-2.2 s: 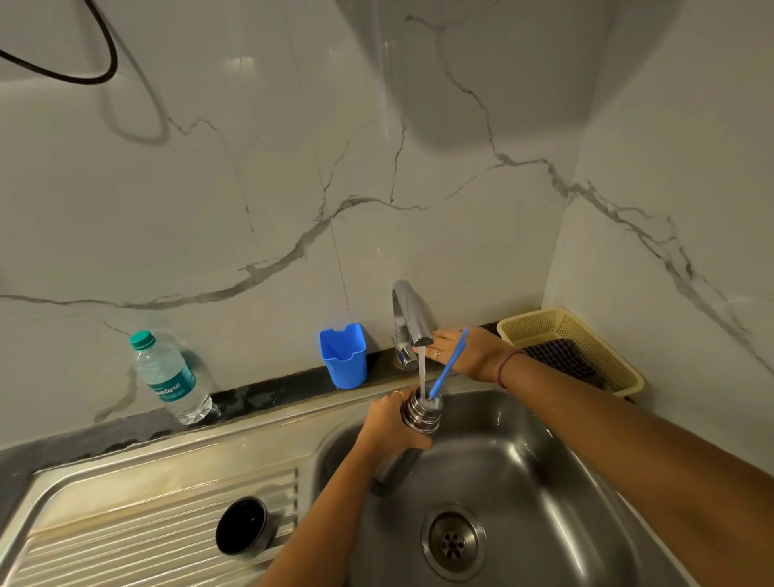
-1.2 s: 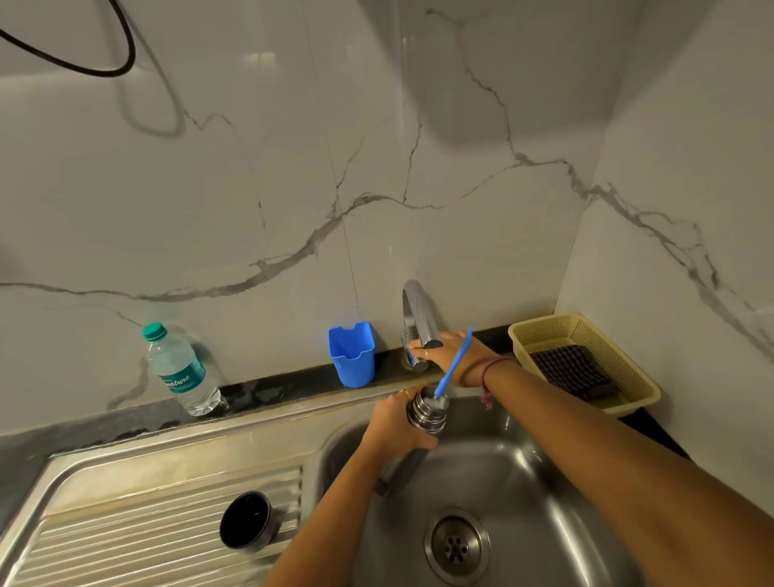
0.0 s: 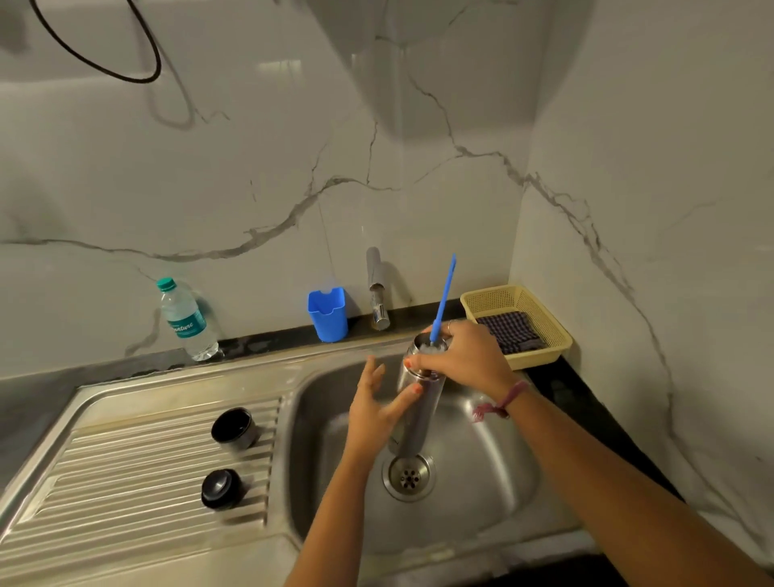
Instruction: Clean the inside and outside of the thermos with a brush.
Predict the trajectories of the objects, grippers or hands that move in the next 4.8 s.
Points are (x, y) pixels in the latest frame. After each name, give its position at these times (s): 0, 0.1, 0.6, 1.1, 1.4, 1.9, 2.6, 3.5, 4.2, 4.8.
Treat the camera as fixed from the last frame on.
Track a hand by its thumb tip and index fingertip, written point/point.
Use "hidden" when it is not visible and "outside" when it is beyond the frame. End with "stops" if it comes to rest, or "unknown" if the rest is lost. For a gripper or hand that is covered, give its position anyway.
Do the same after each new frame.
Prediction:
stainless steel thermos: (416, 402) (415, 399) (369, 392) (350, 398) (356, 403) (357, 403) (343, 393) (360, 399) (366, 399) (357, 403)
blue and white bottle brush: (435, 332) (439, 330) (422, 331) (424, 366) (416, 392) (411, 414) (413, 411) (419, 425) (413, 432) (420, 430)
left hand: (419, 388)/(373, 355) (386, 397)/(355, 404) (341, 392)/(359, 415) (316, 385)/(300, 433) (325, 385)/(304, 423) (326, 377)/(311, 406) (318, 366)/(299, 389) (331, 371)/(344, 385) (345, 374)/(362, 390) (340, 381)/(354, 395)
right hand: (408, 358)/(425, 342) (411, 353)/(429, 338) (375, 351)/(402, 343) (422, 334)/(449, 285) (446, 393)/(444, 384) (428, 416)/(437, 434) (439, 422)/(442, 416) (438, 427)/(436, 451) (427, 432)/(416, 453) (437, 428)/(436, 444)

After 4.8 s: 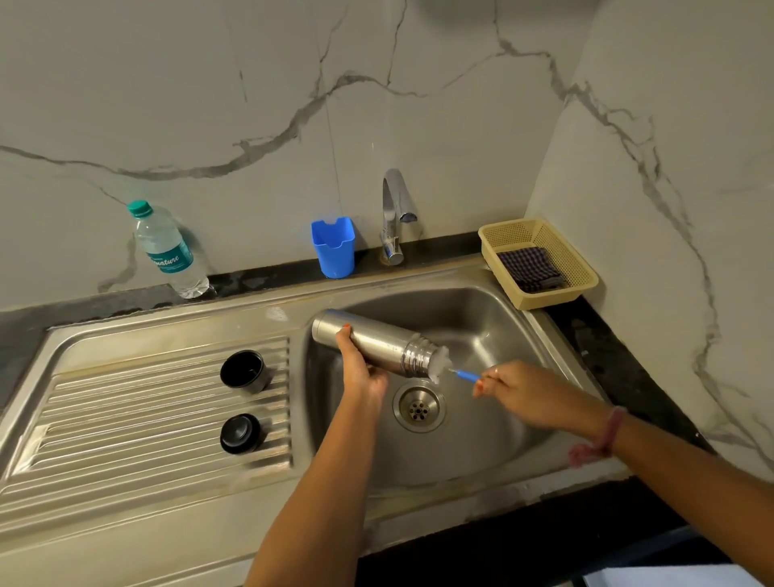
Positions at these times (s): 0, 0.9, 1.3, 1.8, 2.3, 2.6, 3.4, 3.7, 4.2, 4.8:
stainless steel thermos: (376, 343) (377, 351) (378, 359) (370, 353) (380, 352) (387, 350) (379, 359) (374, 355) (376, 354) (385, 357)
blue and white bottle brush: (456, 373) (441, 371) (442, 381) (450, 369) (450, 377) (457, 369) (450, 379) (455, 369) (462, 372) (452, 381)
left hand: (359, 321)/(370, 334) (365, 332)/(379, 342) (373, 338)/(384, 347) (366, 331)/(376, 341) (380, 332)/(392, 342) (387, 329)/(396, 341) (376, 336)/(388, 346) (374, 335)/(383, 345) (377, 332)/(388, 343) (383, 334)/(393, 348)
right hand: (477, 372)/(472, 386) (477, 382)/(464, 371) (451, 384)/(456, 399) (483, 386)/(498, 384) (465, 376)/(469, 397) (481, 387)/(484, 387) (468, 377)/(474, 406) (477, 365)/(478, 377) (486, 369)/(486, 394) (466, 377)/(465, 402)

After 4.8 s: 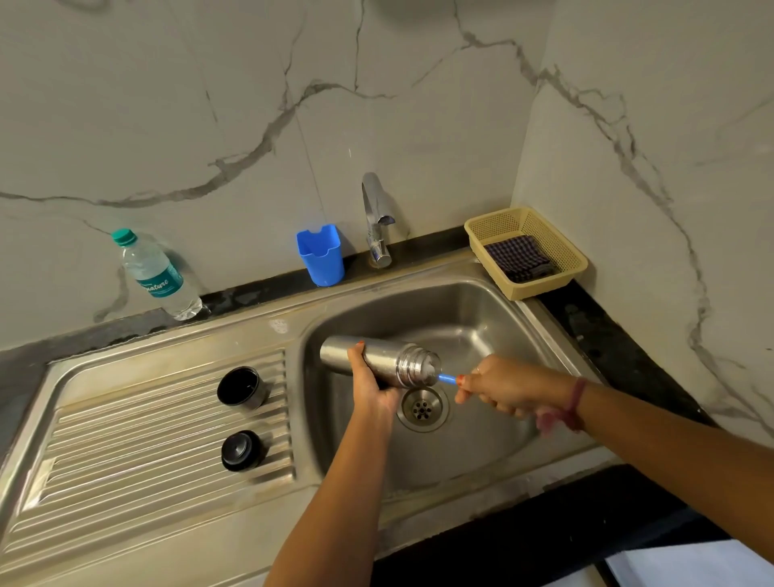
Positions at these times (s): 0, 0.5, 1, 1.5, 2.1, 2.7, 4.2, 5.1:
stainless steel thermos: (379, 361) (376, 359) (377, 355) (363, 338) (352, 331) (356, 310) (302, 311) (319, 293)
blue and white bottle brush: (445, 379) (439, 365) (438, 362) (455, 357) (450, 361) (486, 348) (520, 332) (500, 347)
left hand: (374, 338)/(387, 351) (370, 337)/(380, 351) (374, 332)/(383, 348) (364, 316)/(368, 330) (351, 309)/(353, 324) (358, 288)/(354, 307) (308, 290)/(309, 308) (349, 303)/(310, 285)
right hand: (458, 374)/(460, 400) (456, 377)/(457, 369) (461, 367)/(455, 359) (487, 362)/(480, 362) (496, 399)/(491, 384) (549, 374)/(540, 365) (587, 348)/(583, 347) (563, 364)/(566, 366)

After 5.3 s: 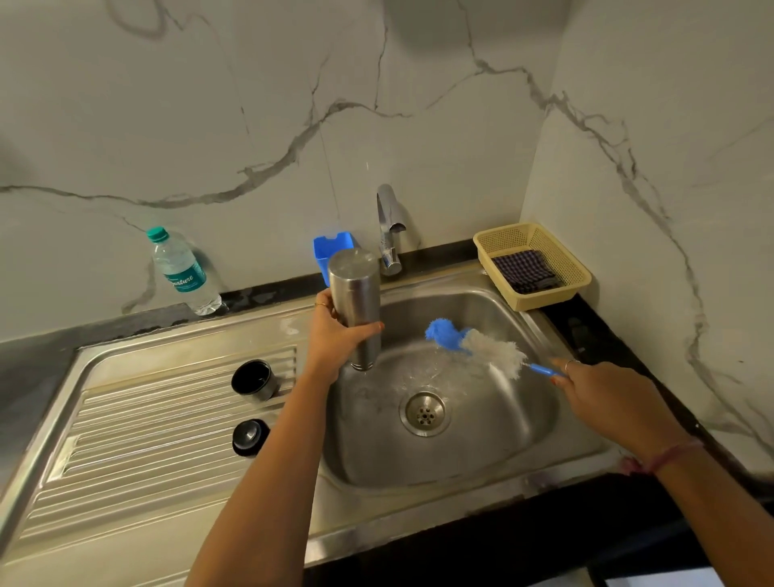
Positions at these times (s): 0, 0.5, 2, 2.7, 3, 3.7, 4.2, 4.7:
stainless steel thermos: (357, 307) (362, 329) (410, 306) (415, 300) (409, 303) (401, 318) (387, 354) (387, 370)
blue and white bottle brush: (499, 355) (506, 345) (495, 330) (497, 335) (495, 337) (488, 341) (468, 343) (468, 343)
left hand: (382, 328)/(345, 292) (392, 344)/(342, 303) (430, 310)/(394, 254) (433, 301)/(392, 249) (427, 305)/(391, 255) (416, 332)/(389, 270) (403, 358)/(382, 321) (405, 370)/(383, 317)
right hand: (554, 370)/(547, 349) (560, 383)/(548, 379) (531, 359)/(530, 370) (531, 364)/(536, 385) (527, 366)/(534, 387) (519, 383)/(514, 382) (492, 364)/(488, 347) (494, 369)/(487, 347)

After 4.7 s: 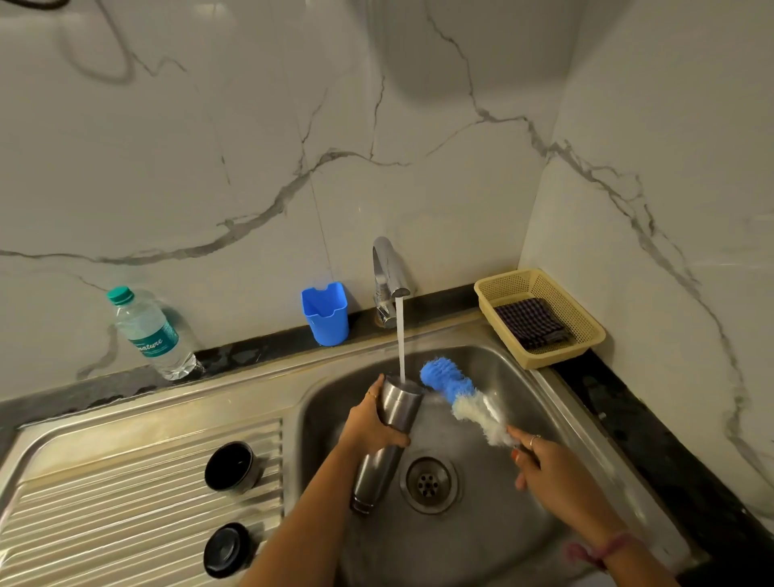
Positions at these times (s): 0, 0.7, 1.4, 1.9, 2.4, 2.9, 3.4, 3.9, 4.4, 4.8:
stainless steel thermos: (387, 443) (387, 375) (396, 373) (398, 372) (398, 371) (413, 363) (412, 362) (409, 363) (402, 372) (395, 372)
blue and white bottle brush: (481, 416) (485, 401) (487, 402) (484, 403) (487, 403) (492, 407) (495, 406) (499, 407) (491, 405) (488, 411)
left hand: (409, 443)/(380, 378) (403, 391)/(376, 310) (410, 389)/(379, 309) (412, 388)/(379, 307) (411, 385)/(380, 308) (429, 373)/(388, 301) (429, 372)/(385, 302) (428, 373)/(392, 315) (417, 389)/(391, 321) (413, 387)/(366, 313)
right hand: (513, 450)/(502, 420) (519, 437)/(510, 410) (519, 437)/(513, 410) (517, 437)/(509, 409) (518, 433)/(512, 409) (525, 442)/(518, 414) (529, 442)/(521, 414) (532, 441)/(523, 415) (522, 440)/(518, 417) (522, 442)/(517, 421)

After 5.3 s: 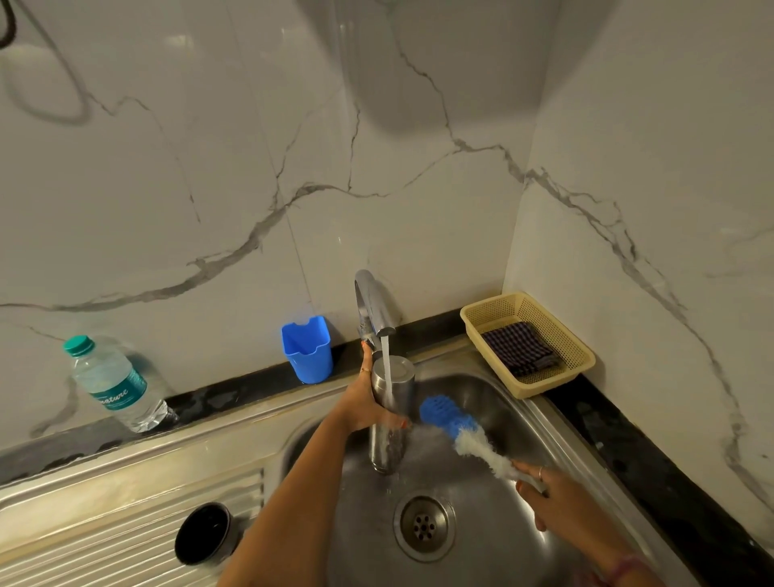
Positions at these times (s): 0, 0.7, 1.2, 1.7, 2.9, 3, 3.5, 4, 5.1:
stainless steel thermos: (391, 411) (393, 411) (390, 448) (388, 456) (393, 442) (396, 440) (401, 435) (408, 429) (405, 430)
blue and white bottle brush: (479, 448) (486, 442) (465, 433) (438, 426) (470, 410) (461, 416) (445, 427) (437, 404) (419, 415)
left hand: (414, 423)/(365, 343) (411, 423)/(361, 342) (410, 457)/(394, 410) (407, 457)/(385, 412) (409, 434)/(374, 398) (407, 427)/(378, 400) (384, 404)/(383, 406) (379, 394)/(400, 400) (373, 392)/(402, 394)
right hand: (517, 481)/(507, 455) (521, 479)/(518, 462) (509, 472)/(486, 433) (482, 462)/(463, 423) (510, 460)/(495, 424) (499, 466)/(488, 423) (492, 481)/(480, 437) (477, 457)/(458, 419) (466, 458)/(442, 425)

